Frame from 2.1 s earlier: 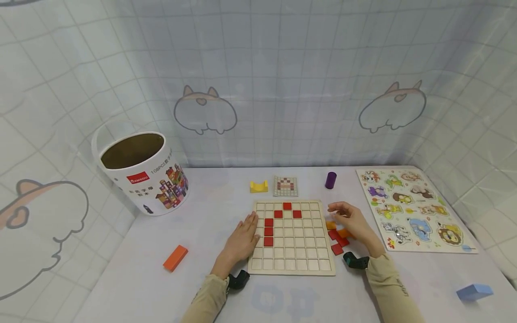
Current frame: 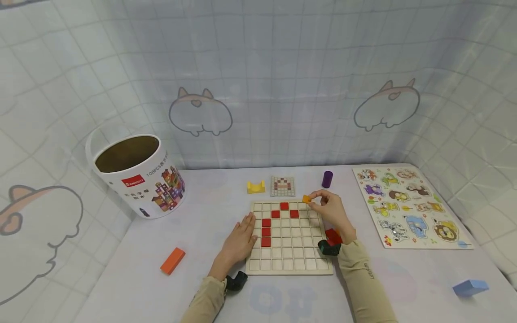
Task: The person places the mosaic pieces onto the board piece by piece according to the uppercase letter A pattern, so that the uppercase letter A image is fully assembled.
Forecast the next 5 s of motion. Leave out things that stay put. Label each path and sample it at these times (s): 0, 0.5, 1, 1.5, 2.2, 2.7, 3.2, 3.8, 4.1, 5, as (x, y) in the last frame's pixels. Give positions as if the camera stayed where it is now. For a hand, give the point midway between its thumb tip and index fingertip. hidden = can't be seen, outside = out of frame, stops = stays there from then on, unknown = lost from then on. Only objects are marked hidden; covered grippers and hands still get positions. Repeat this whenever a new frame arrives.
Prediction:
orange square mosaic tile: (307, 199) (280, 212) (276, 228) (276, 232) stops
orange square mosaic tile: (341, 232) (341, 232) (341, 232) (341, 232) (341, 232) (341, 232) (341, 232) (336, 228) (333, 222) (322, 209)
right hand: (303, 203) (276, 217) (272, 232) (270, 236) (287, 218) (317, 208) (336, 222) (332, 227) (329, 223) (318, 208)

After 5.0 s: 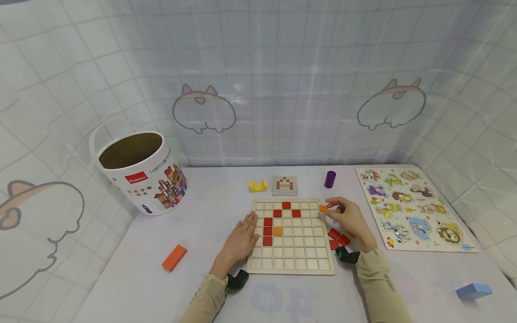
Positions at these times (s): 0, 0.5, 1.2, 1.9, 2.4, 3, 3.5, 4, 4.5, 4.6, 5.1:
orange square mosaic tile: (324, 209) (310, 209) (294, 216) (288, 230) stops
right hand: (320, 208) (306, 209) (289, 218) (281, 230) (285, 222) (322, 206) (344, 209) (347, 221) (344, 231) (343, 231) (342, 227)

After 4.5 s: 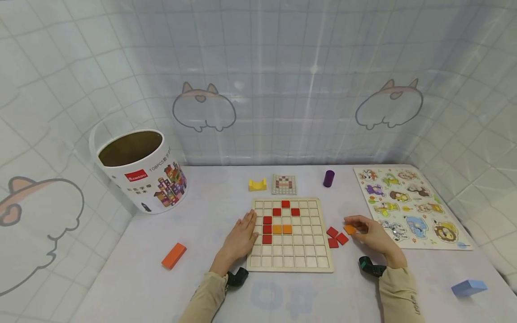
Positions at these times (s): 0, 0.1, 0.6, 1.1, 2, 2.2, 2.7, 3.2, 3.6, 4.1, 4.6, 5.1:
orange square mosaic tile: (351, 229) (350, 229) (348, 224) (338, 212) (309, 211) (302, 218) (297, 227) stops
right hand: (342, 229) (342, 229) (341, 225) (332, 212) (301, 212) (295, 218) (289, 229) (290, 231) (303, 215) (327, 213) (332, 227) (335, 238)

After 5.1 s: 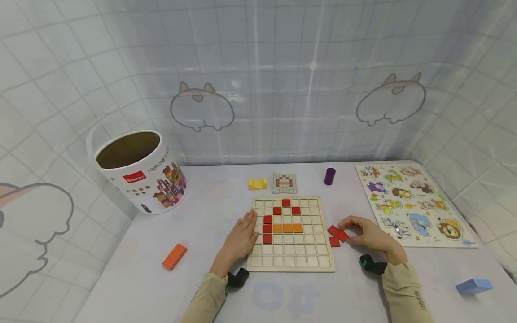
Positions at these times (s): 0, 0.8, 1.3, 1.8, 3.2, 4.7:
red square mosaic tile: (343, 236) (340, 220) (329, 208) (318, 209) (307, 219) (306, 219)
right hand: (337, 237) (337, 223) (325, 212) (314, 212) (301, 219) (324, 217)

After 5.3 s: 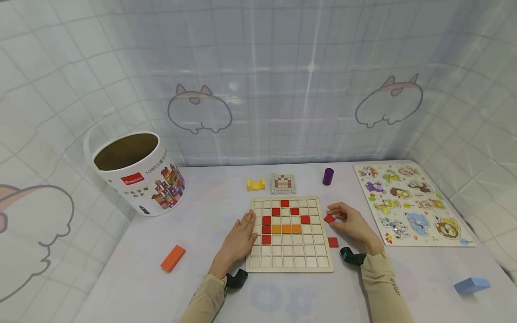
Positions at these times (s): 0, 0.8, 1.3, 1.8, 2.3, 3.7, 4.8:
red square mosaic tile: (330, 219) (329, 214) (323, 209) (311, 214) (306, 227) stops
right hand: (323, 218) (325, 214) (319, 209) (306, 216) (306, 231) (322, 224) (326, 244)

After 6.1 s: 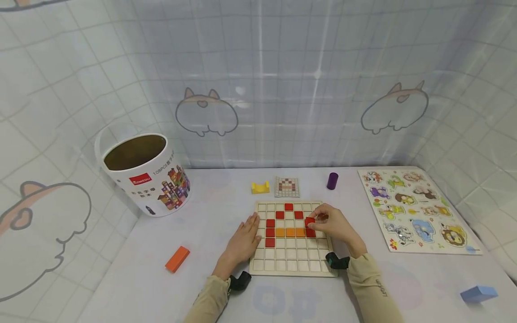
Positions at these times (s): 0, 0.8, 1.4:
red square mosaic tile: (310, 221) (313, 240) (312, 242)
right hand: (305, 225) (305, 244) (304, 246)

